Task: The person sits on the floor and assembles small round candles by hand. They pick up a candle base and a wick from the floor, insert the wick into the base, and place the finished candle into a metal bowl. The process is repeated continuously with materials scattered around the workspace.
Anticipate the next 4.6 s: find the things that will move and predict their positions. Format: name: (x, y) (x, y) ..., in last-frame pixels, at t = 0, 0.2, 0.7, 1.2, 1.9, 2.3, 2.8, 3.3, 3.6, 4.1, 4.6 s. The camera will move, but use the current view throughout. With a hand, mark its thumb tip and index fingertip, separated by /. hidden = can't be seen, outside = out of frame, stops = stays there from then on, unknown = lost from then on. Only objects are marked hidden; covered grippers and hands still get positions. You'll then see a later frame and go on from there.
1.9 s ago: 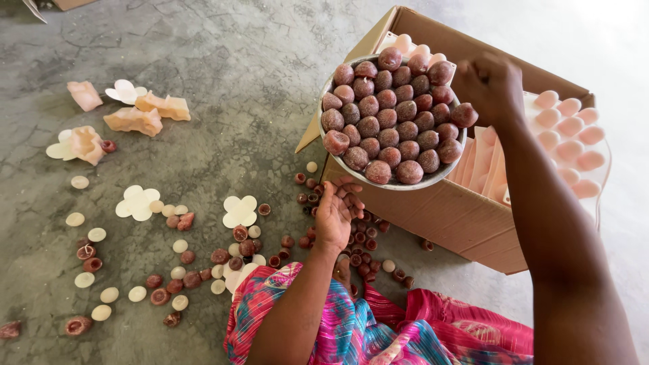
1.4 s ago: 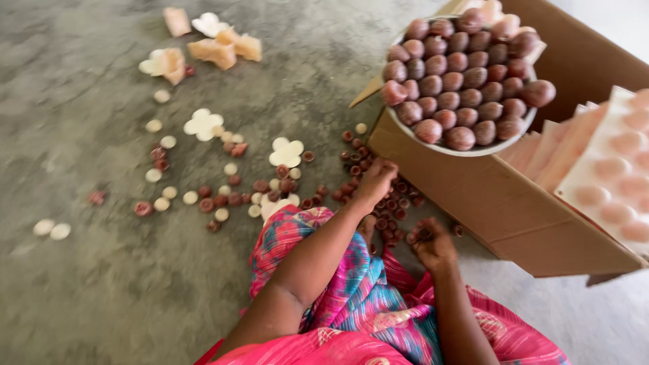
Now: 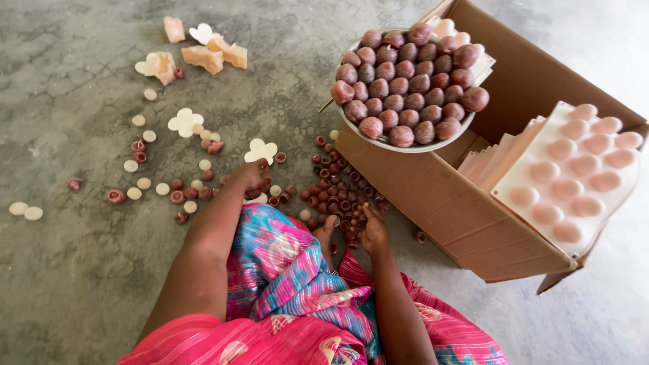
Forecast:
round red candle: hidden (310, 168) (360, 175) (363, 166) (363, 162) (364, 163) (364, 164) (364, 170) (398, 131) (412, 120) (416, 120)
round red candle: hidden hidden hidden (417, 186) (387, 96) (384, 94) (378, 96) stops
left hand: (272, 180)/(269, 172) (307, 175)/(304, 159) (363, 181)/(362, 174) (360, 167)/(363, 154) (358, 161)/(365, 148) (358, 162)/(366, 149) (354, 158)/(367, 153) (357, 166)/(372, 150) (362, 168)/(373, 156) stops
right hand: (366, 204)/(360, 208) (364, 203)/(354, 205) (370, 206)/(373, 190) (420, 193)/(424, 171) (385, 107)/(392, 79) (384, 102)/(382, 79) (367, 159)/(371, 144) (358, 180)/(365, 157) (377, 142)/(386, 126) (395, 127)/(414, 106) (395, 126)/(416, 104)

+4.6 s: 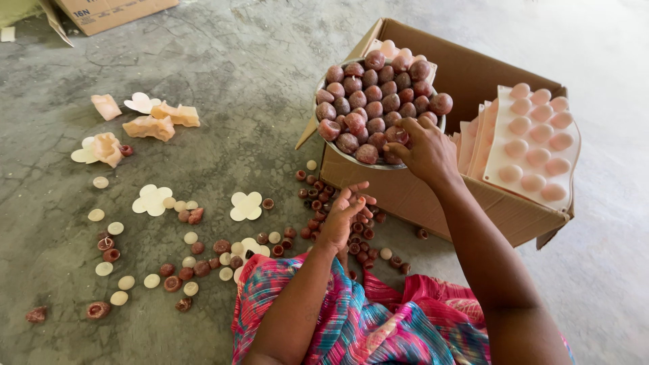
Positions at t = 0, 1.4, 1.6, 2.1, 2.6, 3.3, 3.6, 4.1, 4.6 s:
left hand: (363, 198)/(366, 184) (198, 253)/(198, 249) (159, 293)/(158, 285) (172, 299)/(164, 288) (199, 278)/(188, 266) (115, 323)/(105, 319) (60, 309)/(49, 315) (78, 342)/(59, 353) (193, 273)/(171, 264)
right hand: (386, 148)/(398, 122) (385, 224)/(377, 220) (371, 235)/(362, 232) (368, 236)/(359, 233) (367, 237)/(358, 234) (358, 240)/(351, 237) (354, 250)/(348, 248) (357, 244)/(351, 242) (359, 249)/(353, 246)

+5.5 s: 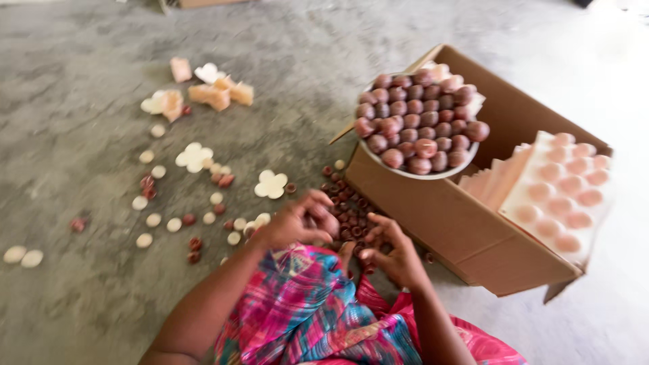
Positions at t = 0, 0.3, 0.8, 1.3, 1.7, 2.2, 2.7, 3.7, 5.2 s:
left hand: (326, 240)/(326, 204) (422, 233)/(427, 200) (388, 191)/(398, 187) (382, 185)/(406, 192) (378, 182)/(410, 195) (374, 185)/(402, 201) (382, 187)/(394, 197) (371, 180)/(388, 189) (360, 182)/(381, 193)
right hand: (362, 254)/(369, 221) (417, 240)/(430, 214) (481, 185)/(467, 172) (465, 132)/(474, 115) (463, 131)/(474, 114) (389, 199)/(392, 187) (461, 113)/(479, 98) (462, 121)/(472, 101) (459, 105)/(442, 87)

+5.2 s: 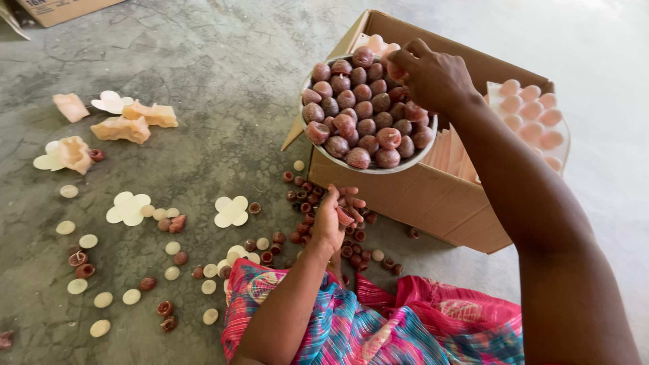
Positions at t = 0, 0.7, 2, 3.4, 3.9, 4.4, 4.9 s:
left hand: (329, 186)/(354, 191) (327, 182)/(352, 184) (319, 180)/(338, 178) (329, 183)/(342, 180) (334, 189)/(343, 189) (344, 204)/(341, 201) (360, 224)/(351, 211)
right hand: (413, 77)/(390, 61) (389, 76)/(369, 70) (371, 87)/(368, 77) (364, 92)/(358, 85) (387, 250)/(383, 245) (348, 254)/(347, 244) (350, 248)/(348, 241)

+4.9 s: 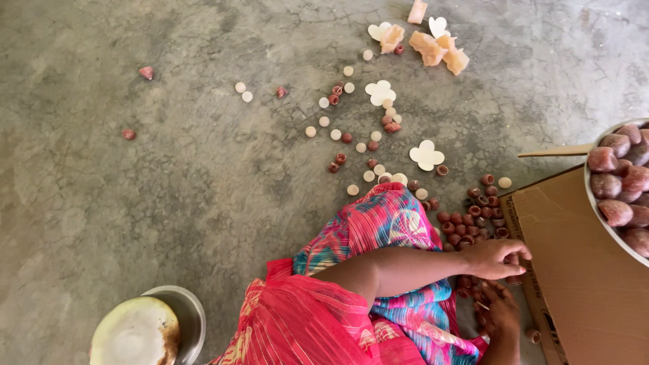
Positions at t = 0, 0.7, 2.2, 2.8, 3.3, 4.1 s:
red cone-shaped candle: (147, 73) (147, 73) (156, 41) hidden hidden hidden
left hand: (525, 273)/(528, 259) (219, 155)/(205, 145) (162, 82)/(167, 72) (243, 155)/(243, 148) (248, 154)/(250, 144) (256, 162)/(256, 152)
right hand: (483, 281)/(486, 277) (483, 256)/(494, 248) (264, 174)/(255, 166) (256, 179)/(253, 175) (271, 153)/(263, 142) (275, 108)/(282, 107)

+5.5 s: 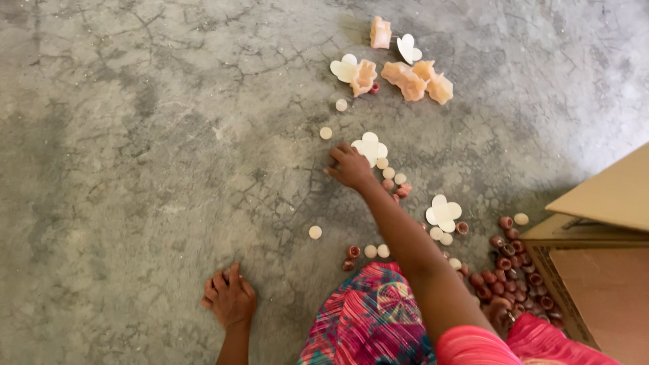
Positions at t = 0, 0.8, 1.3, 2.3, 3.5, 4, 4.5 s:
left hand: (240, 279)/(236, 265) (235, 271)/(233, 265) (307, 225)/(307, 206) (476, 311)/(490, 296) outside/(502, 355) (468, 352)/(462, 339) outside/(597, 356)
right hand: (327, 172)/(332, 158) (390, 217)/(399, 203) (470, 287)/(473, 266) (549, 332)/(560, 329) outside/(511, 346) (519, 358)/(521, 342) (535, 361)/(539, 341)

